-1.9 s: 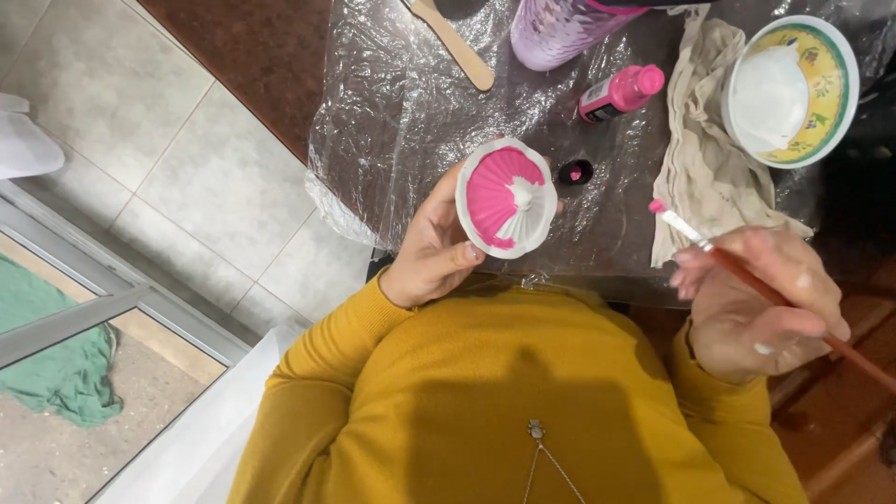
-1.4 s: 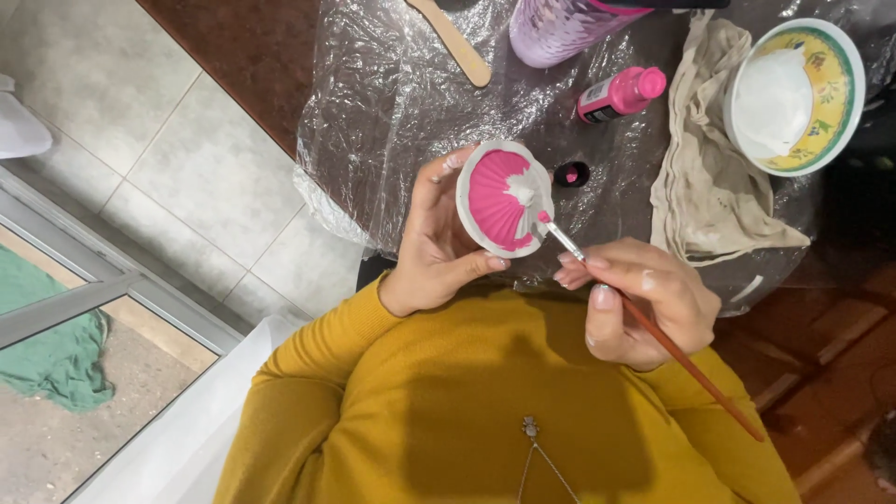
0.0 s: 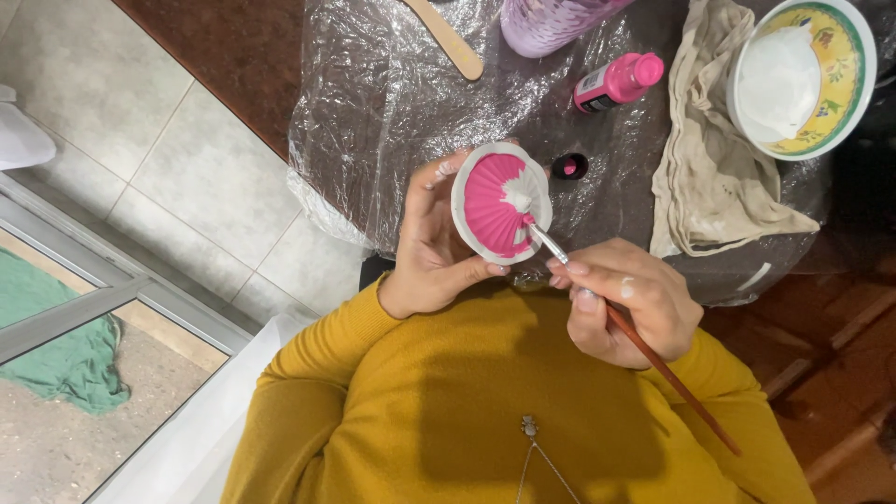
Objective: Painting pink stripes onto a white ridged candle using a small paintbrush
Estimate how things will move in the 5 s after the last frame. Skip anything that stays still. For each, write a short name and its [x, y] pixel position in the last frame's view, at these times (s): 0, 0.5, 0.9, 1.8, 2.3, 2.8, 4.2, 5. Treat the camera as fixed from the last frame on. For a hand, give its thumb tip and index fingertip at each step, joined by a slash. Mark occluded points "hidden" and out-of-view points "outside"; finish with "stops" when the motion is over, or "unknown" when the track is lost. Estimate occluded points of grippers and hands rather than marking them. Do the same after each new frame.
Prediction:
white and pink ridged candle: [501, 203] [500, 204] [501, 205] [501, 206] [500, 206] [512, 212] [512, 213] [514, 221]
small paintbrush with red-brown handle: [633, 335] [629, 339] [638, 328] [648, 346] [715, 307] [708, 239] [718, 251] [713, 249]
left hand: [503, 269]/[459, 164] [503, 270]/[458, 163] [499, 274]/[460, 163] [497, 273]/[463, 164] [497, 272]/[464, 163] [501, 278]/[479, 164] [494, 278]/[486, 164] [492, 284]/[485, 175]
right hand: [582, 286]/[574, 267] [579, 292]/[571, 269] [592, 278]/[587, 260] [590, 296]/[579, 276] [630, 271]/[624, 262] [595, 254]/[582, 246] [608, 250]/[598, 242] [594, 259]/[589, 252]

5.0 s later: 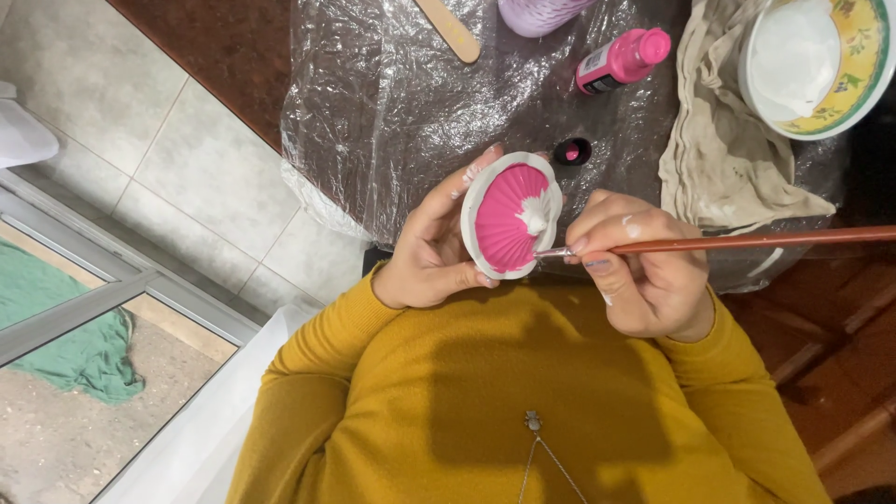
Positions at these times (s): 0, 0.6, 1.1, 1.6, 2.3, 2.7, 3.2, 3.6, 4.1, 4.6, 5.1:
white and pink ridged candle: [511, 214] [512, 215] [511, 213] [511, 214] [512, 214] [511, 215] [499, 189] [499, 185] [503, 188] stops
small paintbrush with red-brown handle: [717, 242] [722, 236] [718, 288] [715, 301] [714, 308] [685, 326] [730, 310] [655, 335] [660, 352] [683, 336] [684, 319]
left hand: [489, 280]/[481, 167] [491, 280]/[483, 166] [489, 277]/[485, 163] [488, 276]/[484, 164] [492, 278]/[482, 167] [489, 279]/[481, 167] [464, 234]/[465, 133] [471, 242]/[467, 133] [478, 246]/[469, 136] stops
right hand: [592, 254]/[587, 246] [607, 242]/[605, 235] [596, 271]/[588, 258] [595, 274]/[585, 260] [596, 282]/[589, 263] [584, 285]/[577, 270] [643, 267]/[653, 257] [585, 279]/[587, 263] [577, 290]/[575, 275] [596, 278]/[586, 266] [602, 275]/[588, 262]

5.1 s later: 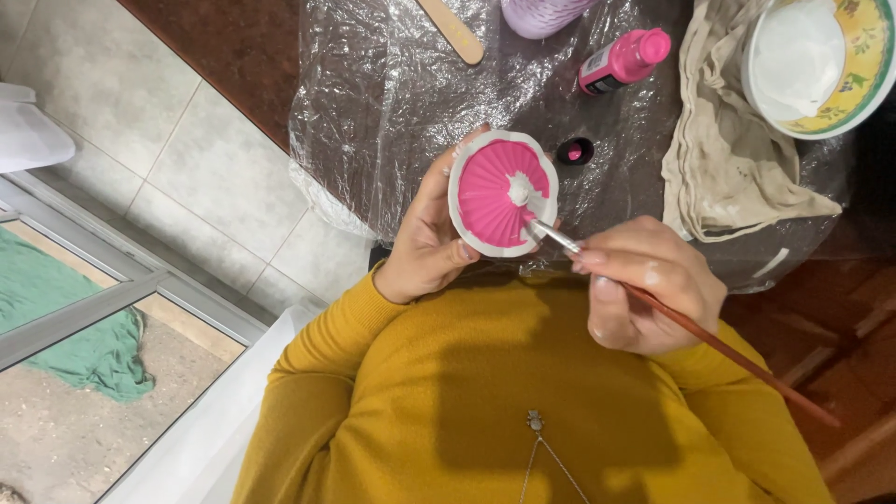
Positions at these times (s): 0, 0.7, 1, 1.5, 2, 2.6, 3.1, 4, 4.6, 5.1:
white and pink ridged candle: [504, 193] [483, 171] [487, 174] [487, 172] [505, 189] [506, 197] [503, 203] [507, 198] stops
small paintbrush with red-brown handle: [680, 319] [694, 209] [693, 210] [744, 209] [644, 321] [670, 339] [671, 325] [666, 330] [665, 336] [675, 333]
left hand: [473, 250]/[474, 141] [454, 221]/[451, 124] [460, 223]/[456, 125] [460, 219]/[460, 123] [468, 235]/[482, 144] [467, 244]/[491, 145] [454, 245]/[499, 159] [471, 246]/[482, 151] [479, 246]/[483, 139] [480, 246]/[483, 139]
right hand: [599, 276]/[585, 263] [619, 177]/[617, 175] [617, 179]/[616, 178] [664, 185]/[669, 185] [601, 285]/[592, 269] [609, 298]/[597, 278] [614, 294]/[600, 276] [604, 291]/[593, 272] [601, 297]/[589, 279] [609, 297]/[593, 277]

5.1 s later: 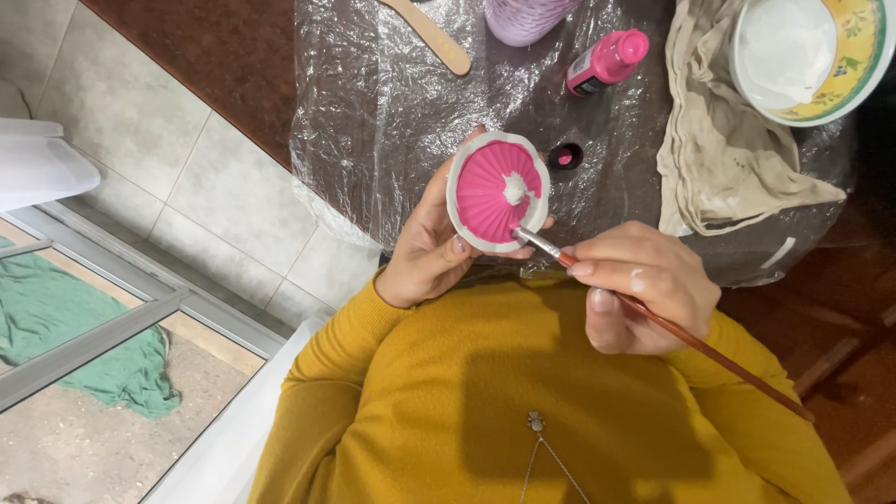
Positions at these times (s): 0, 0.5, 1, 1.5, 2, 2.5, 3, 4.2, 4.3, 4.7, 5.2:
white and pink ridged candle: [497, 192] [505, 212] stops
small paintbrush with red-brown handle: [662, 323] [697, 241] [693, 246] [696, 247] [697, 265] [697, 269] [695, 274] [698, 268] [702, 250] [701, 259] [698, 266]
left hand: [470, 245]/[473, 142] [471, 256]/[500, 161] [475, 264]/[500, 172] [475, 268]/[501, 174] [475, 263]/[501, 171] [473, 259]/[497, 169] [474, 260]/[499, 171] [467, 258]/[498, 170] stops
right hand: [595, 290]/[581, 271] [620, 242]/[607, 243] [590, 257]/[579, 257] [591, 256]/[583, 255] [596, 262]/[586, 261] [606, 263]/[598, 258] [597, 262]/[586, 259] [608, 253]/[598, 253] [621, 247]/[612, 246] [623, 252]/[632, 237] [605, 263]/[607, 252]

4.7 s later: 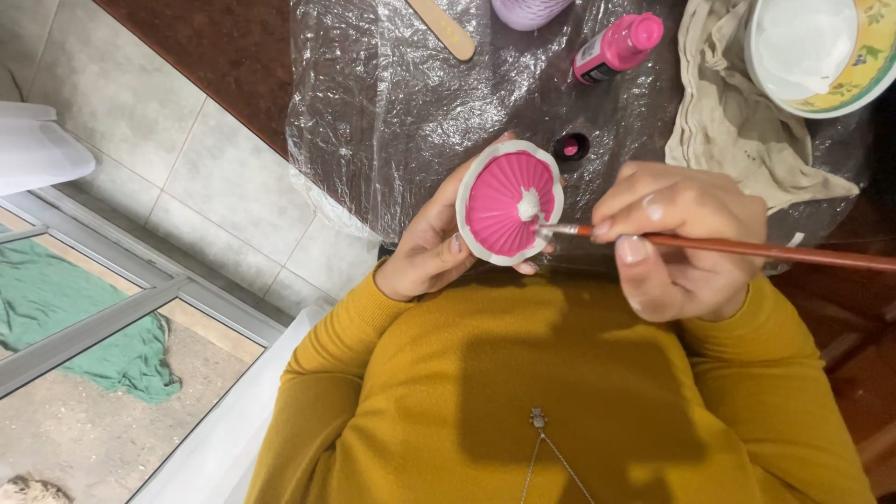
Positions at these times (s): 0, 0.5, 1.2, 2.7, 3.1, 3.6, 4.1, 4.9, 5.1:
white and pink ridged candle: [510, 202] [509, 203] [527, 247] [497, 152] [495, 150] [499, 169] [505, 172] stops
small paintbrush with red-brown handle: [717, 245] [713, 253] [596, 196] [680, 193] [723, 177] [671, 312] [665, 313] [660, 308] [667, 303]
left hand: [469, 242]/[501, 150] [467, 244]/[501, 152] [468, 260]/[530, 194] [469, 195]/[491, 116] [464, 194]/[489, 116] [471, 228]/[492, 122] [477, 231]/[497, 124] [476, 232]/[502, 124] [471, 230]/[507, 126]
right hand: [632, 239]/[642, 222] [614, 250]/[616, 239] [517, 330]/[531, 203] [605, 163]/[602, 159] [635, 156]/[635, 157] [616, 270]/[605, 252] [607, 269]/[596, 250] [604, 267]/[593, 246] [612, 259]/[599, 240]

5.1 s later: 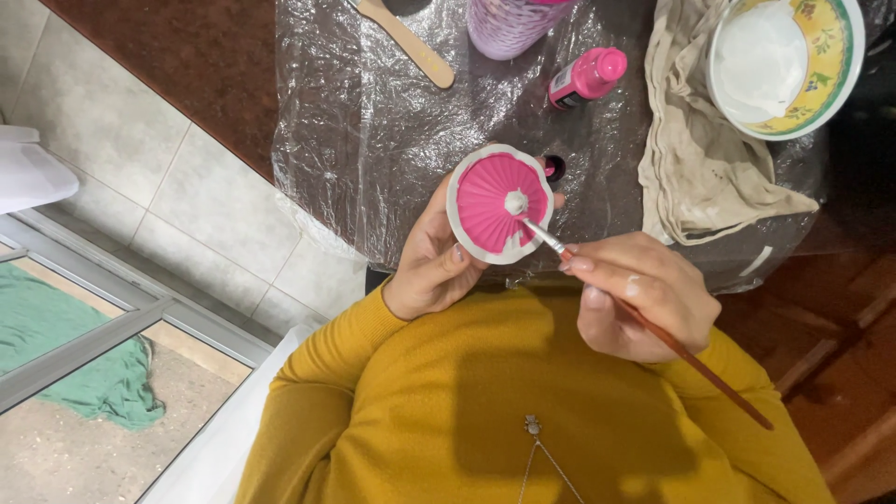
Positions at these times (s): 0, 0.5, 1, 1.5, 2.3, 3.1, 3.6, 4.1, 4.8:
small paintbrush with red-brown handle: [645, 322] [656, 335] [654, 335] [664, 350] [674, 348] [699, 195] [702, 197] [706, 218] [707, 239]
left hand: [463, 257]/[494, 158] [457, 253]/[502, 164] [465, 259]/[502, 162] [480, 265]/[490, 157] stops
right hand: [594, 282]/[582, 264] [596, 290]/[585, 274] [592, 295]/[581, 284] [595, 297]/[593, 287] [604, 305]/[585, 290] [591, 232]/[573, 230] [602, 225]/[587, 226] [604, 235]/[592, 235] [597, 246]/[581, 246]

